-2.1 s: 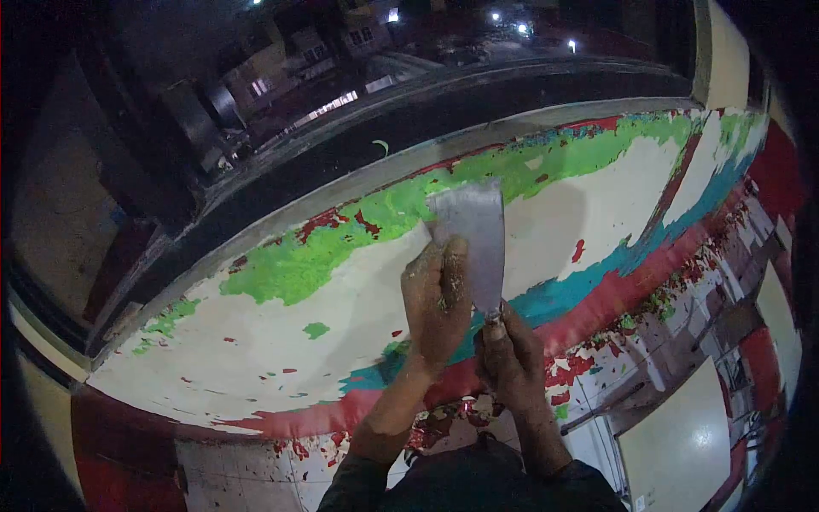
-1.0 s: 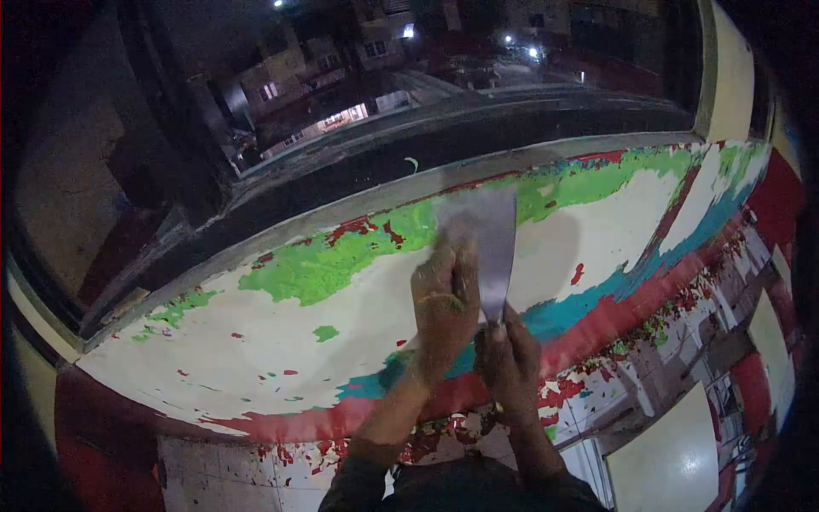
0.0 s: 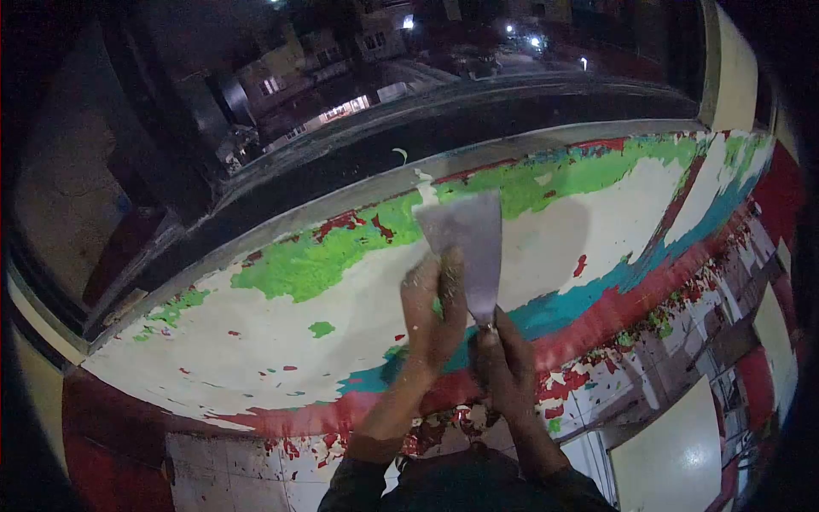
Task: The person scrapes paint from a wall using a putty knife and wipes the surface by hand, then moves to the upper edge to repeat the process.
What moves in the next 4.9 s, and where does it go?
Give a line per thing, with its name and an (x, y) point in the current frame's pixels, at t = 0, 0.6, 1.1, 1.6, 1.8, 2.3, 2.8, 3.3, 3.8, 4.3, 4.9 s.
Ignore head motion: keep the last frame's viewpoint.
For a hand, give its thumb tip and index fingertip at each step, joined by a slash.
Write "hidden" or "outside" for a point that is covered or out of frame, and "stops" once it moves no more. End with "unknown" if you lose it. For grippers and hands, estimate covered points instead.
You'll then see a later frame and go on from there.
metal putty knife: (477, 266) (476, 268) (480, 277) (472, 274) (476, 282) (467, 279) (461, 273) (464, 298) (453, 283) (447, 279) (446, 278)
left hand: (456, 259)/(455, 276) (451, 261)/(451, 269) (459, 268)/(461, 270) (453, 272)/(452, 286) (454, 274)/(455, 286) (441, 269)/(448, 286) (437, 262)/(438, 288) (439, 285)/(441, 305) (435, 278)/(433, 304) (423, 270)/(423, 295) (419, 262)/(424, 285)
right hand: (489, 335)/(480, 304) (485, 334)/(478, 302) (490, 339)/(478, 309) (483, 339)/(475, 309) (487, 344)/(475, 326) (480, 348)/(473, 314) (472, 339)/(465, 305) (474, 362)/(465, 334) (465, 349)/(455, 321) (458, 344)/(451, 314) (458, 343)/(455, 309)

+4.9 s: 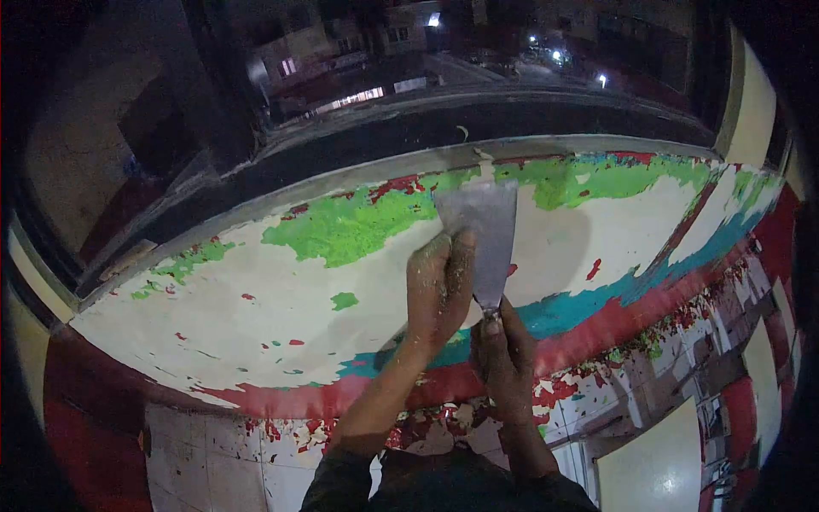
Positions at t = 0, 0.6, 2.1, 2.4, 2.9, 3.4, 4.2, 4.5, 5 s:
metal putty knife: (489, 257) (491, 257) (487, 278) (486, 278) (485, 262) (482, 246) (473, 253) (473, 243) (467, 270)
left hand: (471, 235)/(469, 260) (472, 242)/(470, 264) (465, 256)/(462, 283) (468, 255)/(457, 276) (464, 246)/(458, 263) (465, 224)/(455, 255) (450, 236)/(448, 256) (448, 226)/(444, 255) (442, 246)/(442, 262)
right hand: (492, 323)/(488, 291) (496, 321)/(486, 293) (489, 344)/(490, 311) (489, 343)/(490, 312) (488, 327)/(481, 300) (483, 321)/(479, 286) (479, 320)/(474, 292) (477, 313)/(474, 280) (474, 336)/(472, 303)

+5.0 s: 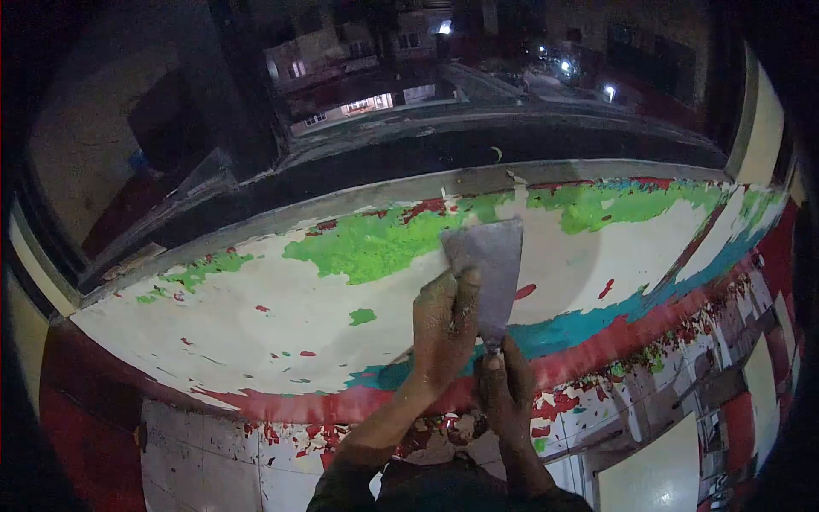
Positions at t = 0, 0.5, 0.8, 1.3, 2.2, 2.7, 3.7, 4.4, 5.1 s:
metal putty knife: (493, 292) (490, 286) (490, 289) (489, 293) (483, 272) (489, 273) (476, 294) (478, 274) (474, 297)
left hand: (471, 269)/(468, 283) (469, 261)/(463, 278) (475, 269)/(460, 289) (468, 274)/(461, 297) (465, 247)/(457, 272) (470, 248)/(466, 260) (457, 271)/(450, 287) (453, 260)/(455, 266) (456, 266)/(450, 269)
right hand: (496, 357)/(493, 323) (491, 356)/(488, 325) (493, 357)/(489, 330) (491, 368)/(490, 332) (485, 345)/(476, 314) (487, 344)/(480, 316) (473, 366)/(473, 331) (479, 350)/(474, 319) (472, 364)/(474, 329)

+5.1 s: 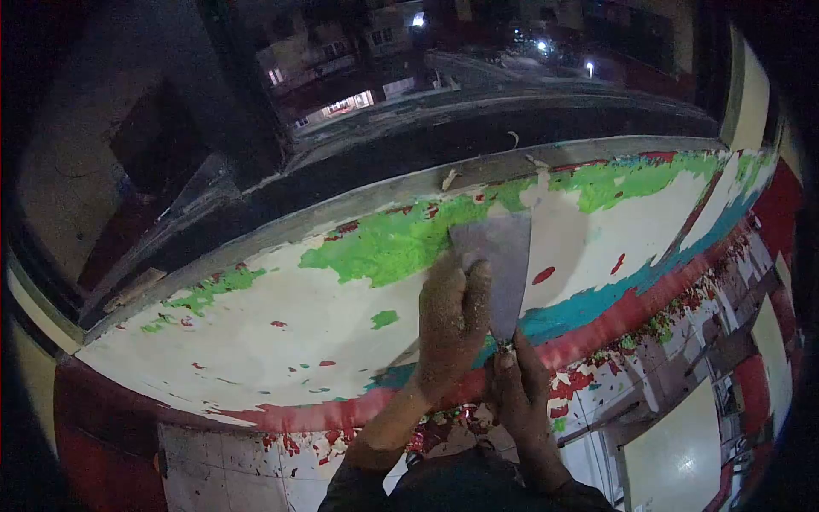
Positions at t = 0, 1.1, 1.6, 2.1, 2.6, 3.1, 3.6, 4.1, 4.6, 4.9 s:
metal putty knife: (503, 287) (527, 276) (529, 270) (538, 254) (539, 258) (544, 272) (548, 262) stops
left hand: (485, 257)/(477, 261) (508, 251)/(496, 276) (512, 255)/(509, 270) (529, 236)/(513, 266) (527, 240)/(515, 260) (525, 259)/(517, 271) (529, 254)/(520, 263) (534, 249)/(527, 244) (545, 245)/(536, 266) (546, 245)/(536, 269)
right hand: (507, 355)/(503, 319) (532, 351)/(524, 315) (536, 348)/(528, 313) (543, 332)/(531, 298) (543, 331)/(534, 298) (551, 339)/(543, 304) (558, 334)/(545, 302) (558, 322)/(539, 296) (559, 334)/(550, 305) (558, 337)/(553, 305)

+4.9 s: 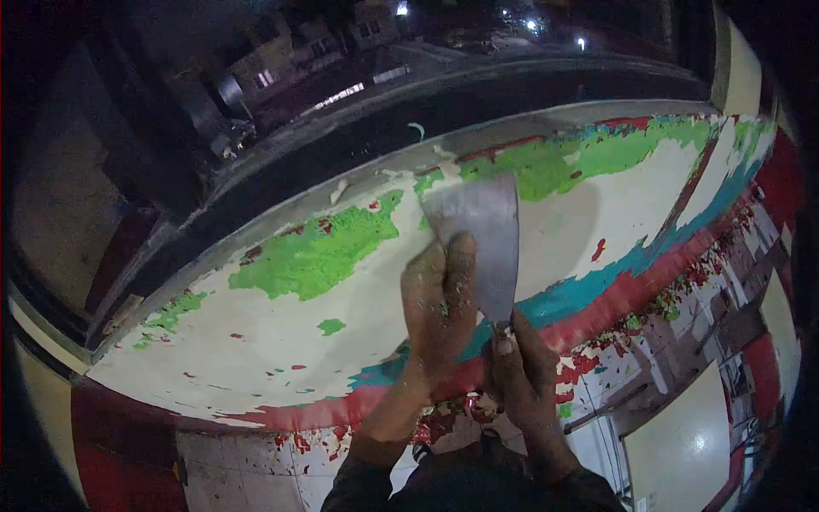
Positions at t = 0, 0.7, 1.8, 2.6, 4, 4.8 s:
metal putty knife: (491, 259) (493, 269) (495, 260) (503, 240) (490, 241) (457, 244)
left hand: (470, 246)/(467, 272) (465, 245)/(469, 270) (466, 240)/(471, 261) (481, 219)/(479, 246) (462, 224)/(460, 251) (433, 234)/(445, 272)
right hand: (504, 345)/(502, 307) (504, 349)/(495, 312) (509, 339)/(501, 302) (517, 325)/(505, 286) (508, 330)/(495, 293) (477, 332)/(468, 292)

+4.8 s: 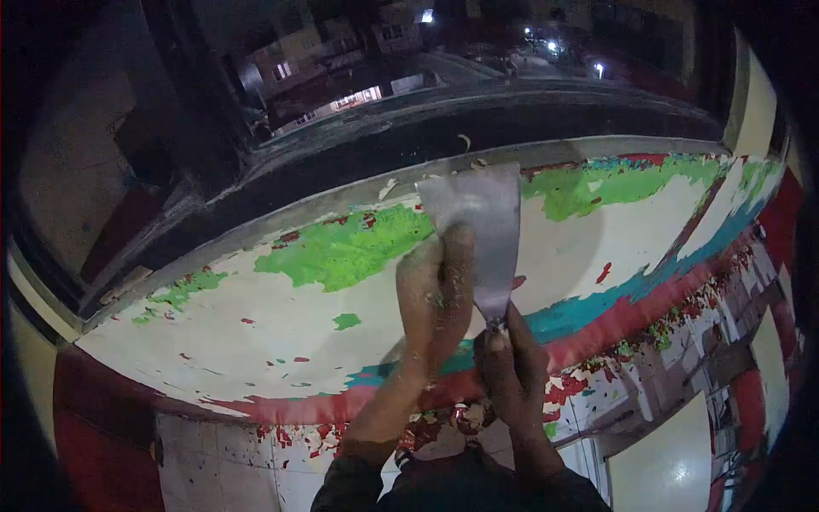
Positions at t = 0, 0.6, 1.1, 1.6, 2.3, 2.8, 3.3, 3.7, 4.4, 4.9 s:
metal putty knife: (489, 252) (499, 276) (493, 271) (491, 275) (493, 283) (492, 282) (493, 282) (489, 275) (491, 270) (492, 269)
left hand: (472, 240)/(475, 277) (478, 260)/(470, 284) (471, 249)/(463, 283) (467, 256)/(463, 287) (470, 263)/(461, 286) (469, 261)/(461, 285) (470, 264)/(459, 290) (475, 256)/(464, 285) (469, 252)/(463, 279) (471, 247)/(466, 274)
right hand: (499, 335)/(490, 298) (505, 354)/(498, 317) (501, 351)/(494, 313) (495, 352)/(493, 315) (497, 356)/(496, 323) (495, 355)/(498, 320) (496, 356)/(496, 320) (495, 355)/(490, 317) (495, 350)/(489, 314) (494, 348)/(492, 311)

